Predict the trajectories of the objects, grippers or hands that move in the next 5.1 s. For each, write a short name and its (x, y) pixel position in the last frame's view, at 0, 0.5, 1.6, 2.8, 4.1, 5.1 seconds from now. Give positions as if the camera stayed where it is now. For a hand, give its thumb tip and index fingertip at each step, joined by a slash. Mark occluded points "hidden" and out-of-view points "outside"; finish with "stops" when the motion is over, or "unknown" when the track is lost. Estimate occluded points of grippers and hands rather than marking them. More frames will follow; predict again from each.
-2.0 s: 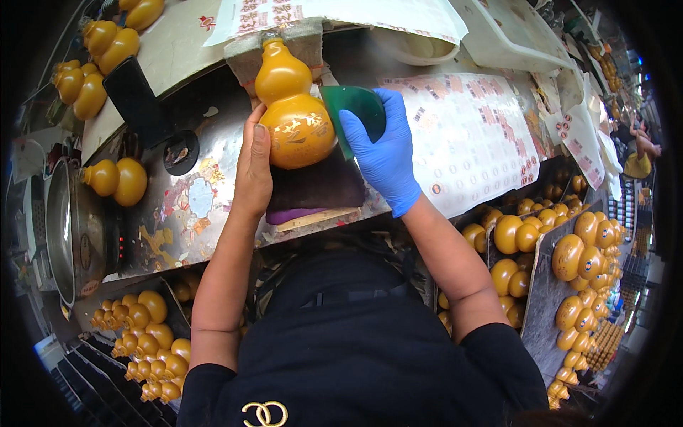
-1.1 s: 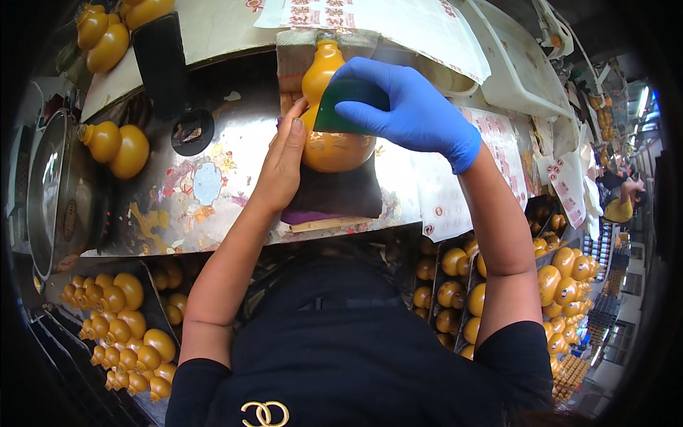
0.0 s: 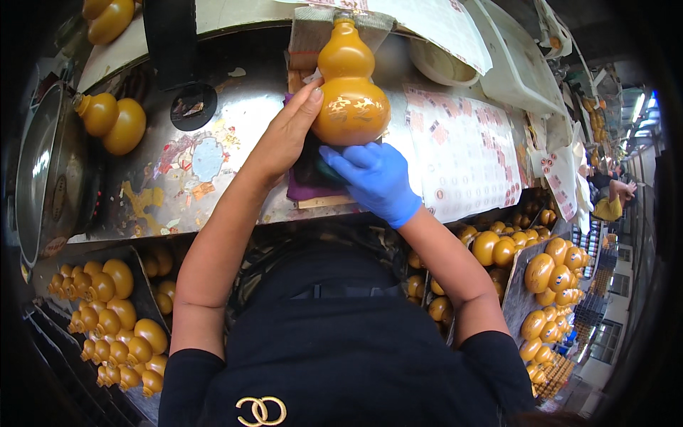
yellow gourd-shaped bottle with gold lettering: (349, 90) hidden (333, 91) (304, 84) (333, 99) (332, 99)
green plastic squeegee: (329, 169) (357, 158) (432, 115) (476, 214) (404, 125) (399, 117)
right hand: (340, 172)/(318, 160) (371, 168)/(359, 160) (444, 109)/(445, 94) (495, 204)/(491, 202) (361, 53)/(358, 71) (357, 49)/(353, 79)

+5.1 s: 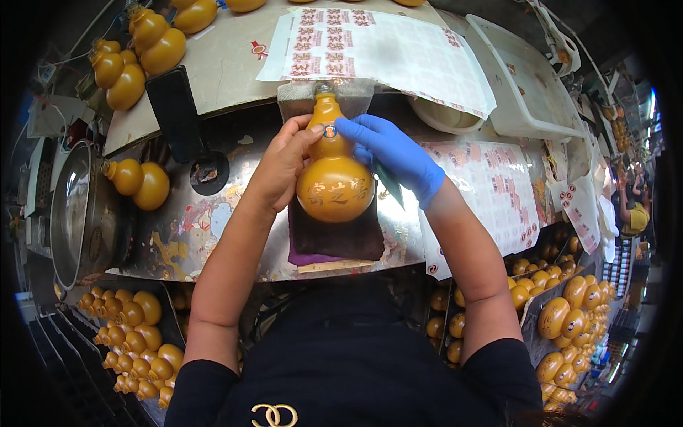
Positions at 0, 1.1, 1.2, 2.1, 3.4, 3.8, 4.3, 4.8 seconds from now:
yellow gourd-shaped bottle with gold lettering: (332, 163) (334, 166) (334, 166) (335, 167) (336, 165) (335, 174) (333, 213) (540, 368)
green plastic squeegee: (390, 184) (391, 188) (391, 188) (387, 186) (332, 159) (354, 100) (384, 255) (547, 387)
small round blue and orange decal: (330, 131) (328, 133) (330, 133) (330, 134) (332, 132) (331, 150) (481, 290) (548, 369)
left hand: (318, 124)/(324, 118) (324, 137)/(324, 122) (320, 132)/(325, 120) (309, 121)/(327, 120) (302, 115)/(337, 119) (305, 104)/(334, 123) (311, 166)/(328, 138) (409, 177)/(431, 150)
right hand: (340, 121)/(345, 146) (336, 132)/(346, 145) (340, 127)/(344, 146) (345, 113)/(343, 143) (354, 174)/(340, 170) (359, 76)/(353, 80) (368, 208)/(390, 182) (575, 361)/(575, 358)

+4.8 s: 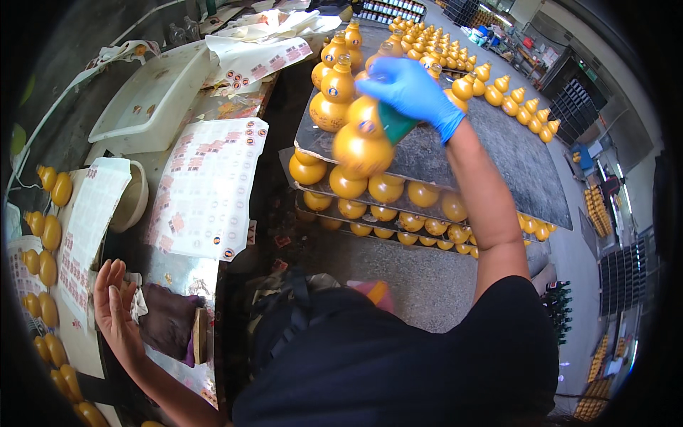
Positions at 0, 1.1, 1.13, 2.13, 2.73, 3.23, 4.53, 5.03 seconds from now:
green plastic squeegee: (396, 123) (232, 219) (229, 220) (205, 270) (217, 275) (218, 276) (196, 328) (252, 184)
yellow gourd-shaped bottle: (44, 307) (41, 309) (42, 308) hidden hidden hidden (130, 322) (134, 320)
right hand: (358, 88)/(368, 85) (200, 177)/(206, 205) (196, 183)/(203, 212) (165, 256)/(177, 275) (175, 261)/(187, 280) (175, 264)/(188, 282) (155, 337)/(137, 295) (232, 156)/(223, 149)

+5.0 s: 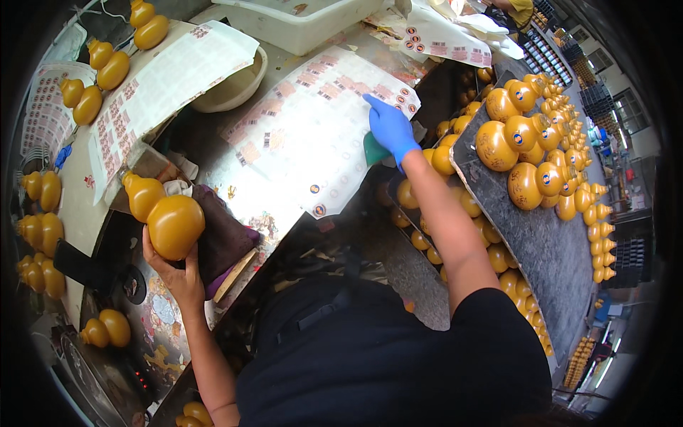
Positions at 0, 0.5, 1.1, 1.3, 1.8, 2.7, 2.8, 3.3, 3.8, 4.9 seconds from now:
green plastic squeegee: (375, 149) (394, 191) (388, 188) (386, 220) (331, 240) (308, 232) (303, 223) (231, 213) (242, 220) (242, 223)
yellow gourd-shaped bottle: (165, 216) (166, 216) (167, 217) (165, 213) (165, 213) (165, 213) (166, 212) (175, 205) stops
barcode label decal: hidden hidden (386, 150) (328, 187) (270, 232) (247, 244) (244, 230) (178, 237) (181, 225) (185, 227)
right hand: (374, 110)/(366, 96) (381, 154)/(378, 150) (393, 150)/(390, 152) (344, 187)/(342, 186) (272, 223)/(275, 220) (246, 225)/(249, 226) (240, 216)/(244, 217) (169, 223)/(180, 220) (175, 218)/(186, 177) (176, 222)/(188, 194)

